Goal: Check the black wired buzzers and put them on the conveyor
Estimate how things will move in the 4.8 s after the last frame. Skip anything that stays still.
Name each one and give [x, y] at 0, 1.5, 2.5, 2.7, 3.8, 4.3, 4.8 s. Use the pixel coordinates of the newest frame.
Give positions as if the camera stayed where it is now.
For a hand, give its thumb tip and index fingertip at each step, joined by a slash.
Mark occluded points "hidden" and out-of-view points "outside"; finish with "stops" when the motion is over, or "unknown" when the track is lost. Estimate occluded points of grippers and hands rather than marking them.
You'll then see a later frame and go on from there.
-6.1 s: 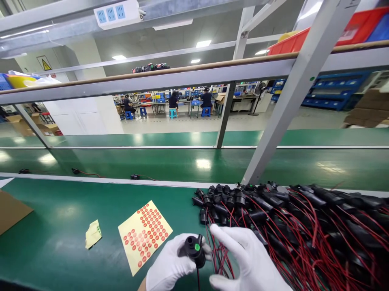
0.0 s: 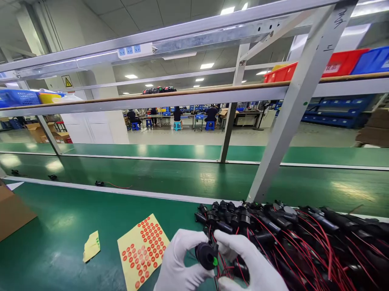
black wired buzzer: [207, 255] hidden [145, 178] stops
black wired buzzer: hidden hidden [210, 232] [213, 245] [199, 231] [202, 239] [218, 261]
right hand: [223, 271]/[210, 237] [218, 224]/[216, 211] [229, 237]/[224, 212] [236, 249]/[229, 223] unknown

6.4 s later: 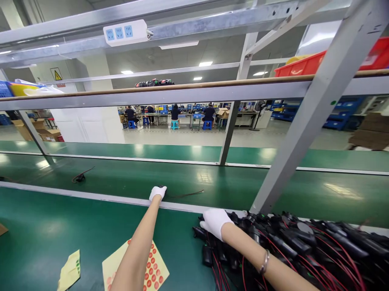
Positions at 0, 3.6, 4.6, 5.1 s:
black wired buzzer: hidden hidden [117, 234] [107, 207]
left hand: [164, 186]/[161, 185] outside/[218, 276] unknown
right hand: [200, 220]/[202, 216] outside unknown

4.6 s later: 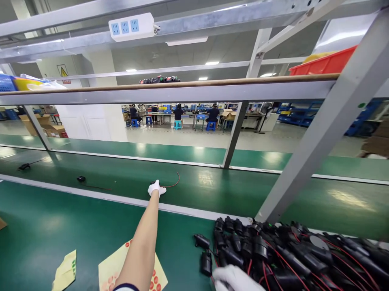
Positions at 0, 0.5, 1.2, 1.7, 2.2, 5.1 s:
black wired buzzer: [38, 238] [5, 203] stops
black wired buzzer: [206, 263] [207, 260] outside outside outside [114, 208]

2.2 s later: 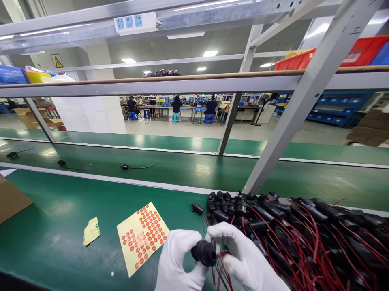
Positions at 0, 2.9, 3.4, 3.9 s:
black wired buzzer: [204, 253] [132, 176] stops
right hand: [212, 258]/[206, 236] outside/[159, 267] [186, 273]/[186, 276] [194, 211]/[198, 210]

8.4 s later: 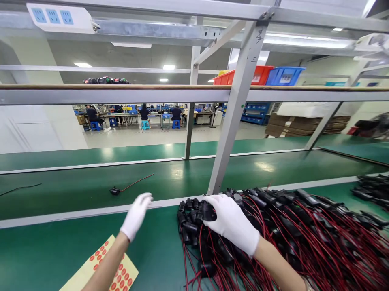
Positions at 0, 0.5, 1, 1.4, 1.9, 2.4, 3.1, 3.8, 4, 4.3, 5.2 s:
black wired buzzer: [208, 211] outside outside [166, 274] [128, 175] [118, 178] [90, 186] stops
black wired buzzer: hidden hidden hidden hidden hidden [201, 211] [194, 266] outside [203, 277] [199, 268] [136, 188]
left hand: [150, 196]/[153, 194] outside/[205, 265] outside/[201, 272] [165, 246]/[190, 256] [126, 165]/[129, 165] unknown
right hand: [209, 215]/[204, 202] [198, 287]/[201, 245] outside/[205, 254] [215, 277]/[205, 237] [214, 227]/[208, 214] [201, 215]/[199, 206] [193, 270]/[190, 238] outside/[195, 262] [201, 287]/[198, 257] [210, 271]/[194, 245] [207, 242]/[208, 247]

